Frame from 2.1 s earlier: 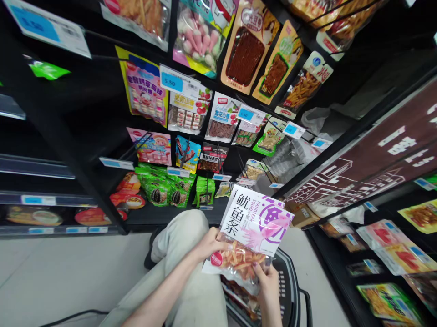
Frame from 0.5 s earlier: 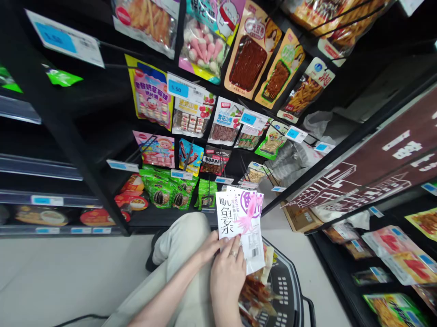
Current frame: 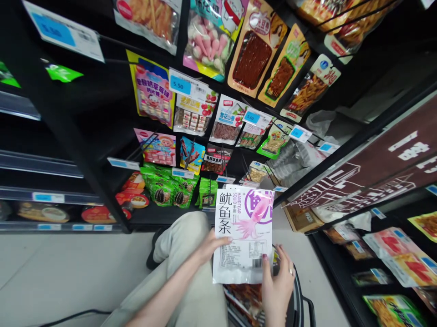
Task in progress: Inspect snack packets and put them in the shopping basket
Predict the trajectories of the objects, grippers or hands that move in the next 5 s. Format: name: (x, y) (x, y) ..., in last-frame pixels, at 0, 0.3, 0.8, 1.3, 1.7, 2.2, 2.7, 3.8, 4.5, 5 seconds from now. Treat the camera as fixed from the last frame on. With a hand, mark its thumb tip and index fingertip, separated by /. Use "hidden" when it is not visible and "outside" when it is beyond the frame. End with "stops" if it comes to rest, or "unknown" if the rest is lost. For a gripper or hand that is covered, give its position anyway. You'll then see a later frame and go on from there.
white and purple squid strip packet: hidden hidden hidden hidden hidden hidden hidden (303, 237) (240, 234) (241, 241)
right hand: (266, 258)/(275, 247) (266, 262)/(264, 259) (267, 263)/(264, 261) (266, 262)/(264, 259) (266, 262)/(263, 260) (266, 263)/(264, 259) (266, 263)/(263, 260) (297, 272)/(299, 265) (214, 269)/(215, 251) (265, 257)/(272, 248)

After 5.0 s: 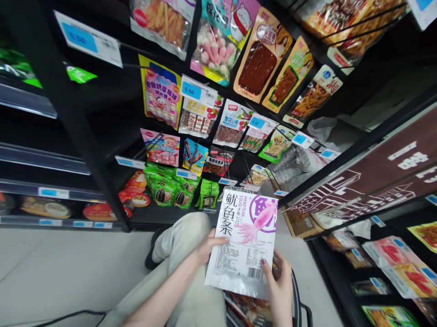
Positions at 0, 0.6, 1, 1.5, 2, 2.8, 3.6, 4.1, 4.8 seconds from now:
left hand: (230, 240)/(233, 232) (230, 243)/(233, 234) (230, 244)/(233, 233) (231, 245)/(234, 234) (232, 245)/(235, 235) (234, 245)/(236, 237) (234, 245)/(236, 238) (234, 246)/(237, 239) (234, 249)/(237, 241)
right hand: (266, 260)/(272, 251) (263, 266)/(261, 262) (264, 264)/(262, 259) (264, 265)/(262, 259) (264, 264)/(264, 258) (265, 264)/(265, 255) stops

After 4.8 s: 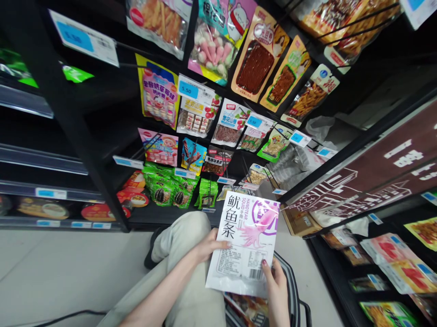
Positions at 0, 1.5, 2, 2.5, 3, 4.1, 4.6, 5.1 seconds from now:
white and purple squid strip packet: (243, 243) (301, 252) (242, 234) (242, 239) (243, 243) (245, 246) stops
left hand: (232, 247)/(236, 239) (233, 239)/(238, 231) (231, 236)/(232, 232) (229, 241)/(232, 227) (229, 242)/(232, 226) (229, 245)/(232, 234) (229, 246)/(235, 230) (229, 247)/(234, 229)
right hand: (263, 260)/(264, 252) (292, 274)/(292, 267) (218, 261)/(218, 245) (279, 252)/(280, 248) (267, 259)/(265, 257) (264, 265)/(259, 252) (261, 269)/(258, 254) (262, 270)/(259, 257)

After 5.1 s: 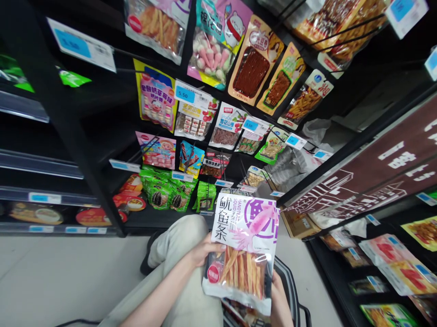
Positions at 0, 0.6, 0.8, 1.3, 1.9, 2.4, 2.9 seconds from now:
white and purple squid strip packet: hidden (281, 248) (301, 255) (249, 232) (239, 244) (240, 247) (239, 248)
white and purple squid strip packet: (242, 252) (239, 242) (237, 236) (227, 241) hidden hidden hidden
left hand: (226, 251)/(232, 232) (228, 245)/(231, 234) (229, 241)/(231, 232) stops
right hand: (259, 274)/(256, 260) (276, 270)/(271, 268) (299, 278)/(298, 285) (245, 273)/(249, 252) (241, 262)/(247, 247) (257, 264)/(263, 252) (256, 263)/(262, 252)

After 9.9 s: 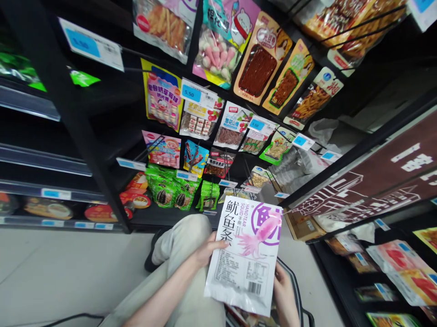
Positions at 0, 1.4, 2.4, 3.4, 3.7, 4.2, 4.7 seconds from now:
white and purple squid strip packet: (244, 253) hidden (230, 227) (219, 218) stops
white and purple squid strip packet: hidden (242, 247) (305, 228) (243, 256) hidden hidden hidden
left hand: (229, 244)/(230, 236) (229, 238)/(229, 229) (222, 224)/(218, 212) (215, 217)/(213, 210) stops
right hand: (265, 268)/(263, 258) (260, 258)/(272, 247) (303, 249)/(305, 245) (254, 263)/(255, 262) unknown

